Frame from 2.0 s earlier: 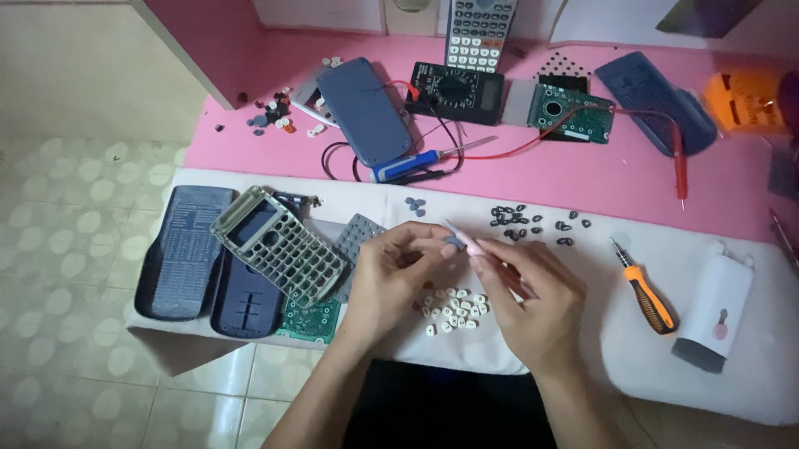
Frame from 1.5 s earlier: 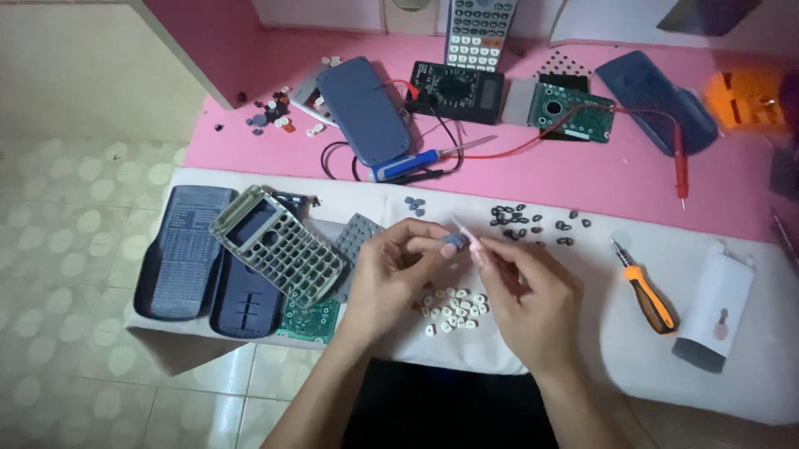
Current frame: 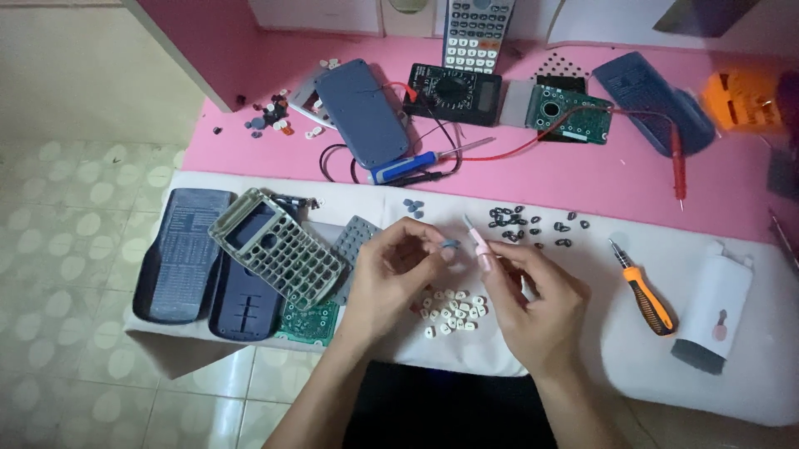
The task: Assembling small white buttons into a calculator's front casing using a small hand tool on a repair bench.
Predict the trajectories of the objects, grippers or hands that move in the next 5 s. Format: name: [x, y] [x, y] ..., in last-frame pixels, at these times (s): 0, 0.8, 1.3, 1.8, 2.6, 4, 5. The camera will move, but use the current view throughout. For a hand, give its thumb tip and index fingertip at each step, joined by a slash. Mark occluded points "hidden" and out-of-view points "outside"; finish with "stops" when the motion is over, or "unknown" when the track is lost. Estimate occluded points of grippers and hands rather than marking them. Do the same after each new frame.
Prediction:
pink pen-shaped cleaning tool: [482, 248] [471, 256] [470, 255] [472, 255] [523, 235] [509, 243] [467, 252]
large round blue-grey button: [451, 244] [451, 247] [451, 247] [448, 243] hidden [428, 267] [428, 267]
small oval blue-grey button: [418, 213] [418, 213] [418, 213] [418, 213] [418, 213] [451, 231] [454, 240]
left hand: [449, 253]/[445, 247] [450, 253]/[452, 246] [452, 252]/[453, 245] [448, 248]/[447, 240] [435, 264]/[438, 252] [451, 240]/[451, 229] [458, 249]/[455, 225]
right hand: [487, 258]/[486, 248] [471, 265]/[473, 246] [473, 267]/[475, 257] [476, 264]/[477, 259] [521, 242]/[527, 237] [508, 248]/[515, 240] [465, 258]/[472, 251]

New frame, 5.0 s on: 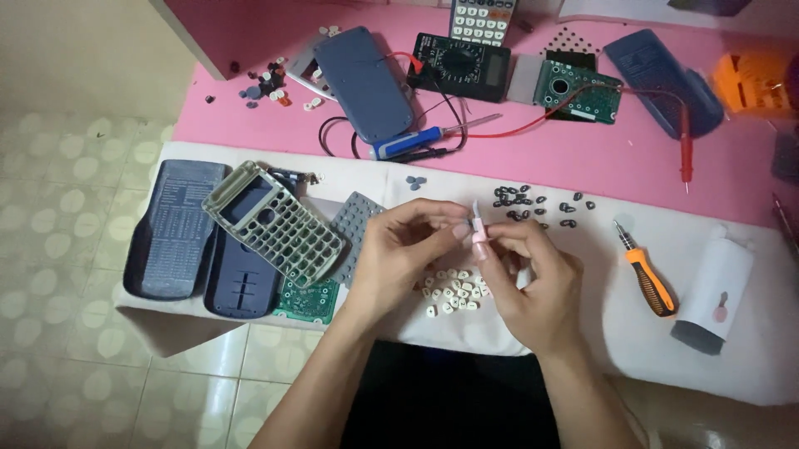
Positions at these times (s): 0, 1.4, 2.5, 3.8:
pink pen-shaped cleaning tool: [481, 237] [500, 233] [491, 235] [488, 230]
left hand: [472, 233]/[469, 209] [476, 238]/[451, 202] [473, 239]/[431, 207] [470, 234]/[443, 213]
right hand: [478, 244]/[485, 236] [497, 232]/[498, 224] stops

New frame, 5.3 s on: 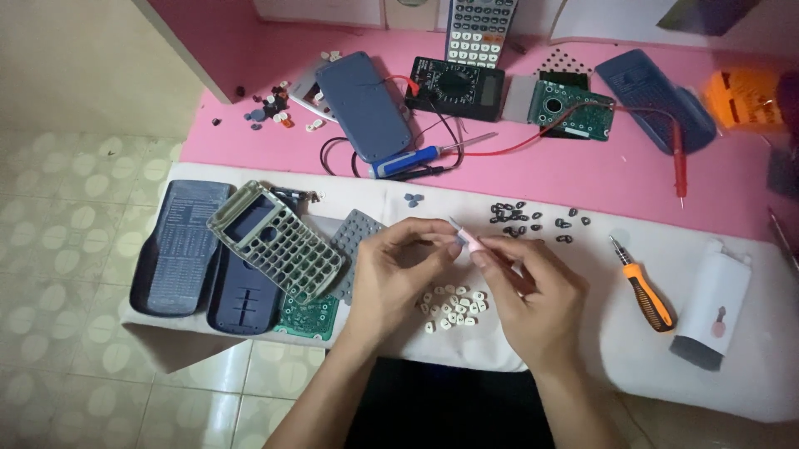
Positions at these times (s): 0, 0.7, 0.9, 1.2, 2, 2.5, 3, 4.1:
left hand: [458, 255]/[456, 231] [460, 253]/[457, 233] [465, 254]/[459, 235] [464, 254]/[460, 245] [458, 249]/[457, 246] [459, 250]/[458, 250] [462, 256]/[459, 243] [455, 247]/[466, 231]

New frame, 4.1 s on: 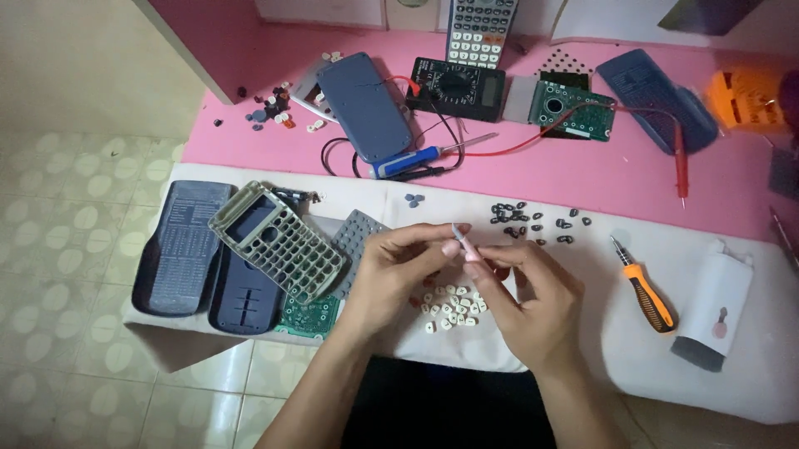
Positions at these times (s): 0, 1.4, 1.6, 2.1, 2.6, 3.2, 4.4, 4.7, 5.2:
pink pen-shaped cleaning tool: [472, 253] [475, 251] [477, 249] [491, 238] [498, 237] [502, 233] [479, 250] [480, 249] [475, 255]
small oval blue-grey button: [456, 241] [460, 243] [461, 242] [418, 270] [417, 273] [417, 275] hidden hidden hidden
small oval blue-grey button: [409, 197] [409, 197] [409, 197] [409, 197] [409, 197] [409, 197] [460, 246] stops
left hand: [455, 247]/[466, 230] [455, 246]/[447, 206] [454, 244]/[446, 206] [412, 271]/[416, 265] [406, 277]/[411, 267] [394, 229]/[393, 216] [457, 250]/[447, 227] [454, 255]/[428, 233] [454, 253]/[425, 235]
right hand: [471, 264]/[479, 255] [480, 258]/[484, 249] [480, 258]/[483, 250] [494, 249]/[499, 240] [497, 248]/[504, 236] [499, 242]/[510, 232] [484, 259]/[484, 249] [486, 253]/[486, 244] [477, 258]/[482, 251]

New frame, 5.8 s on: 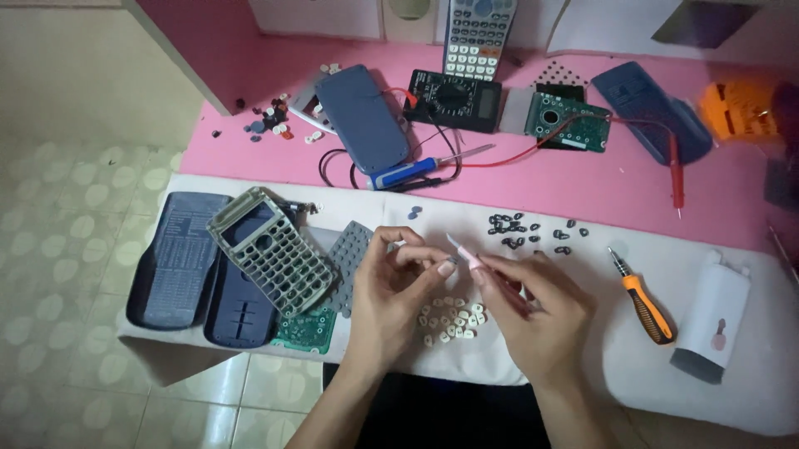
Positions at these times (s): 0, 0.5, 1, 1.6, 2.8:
left hand: [449, 265]/[420, 248] [445, 263]/[423, 250] [449, 263]/[426, 259] [448, 265]/[426, 269] [451, 266]/[425, 274]

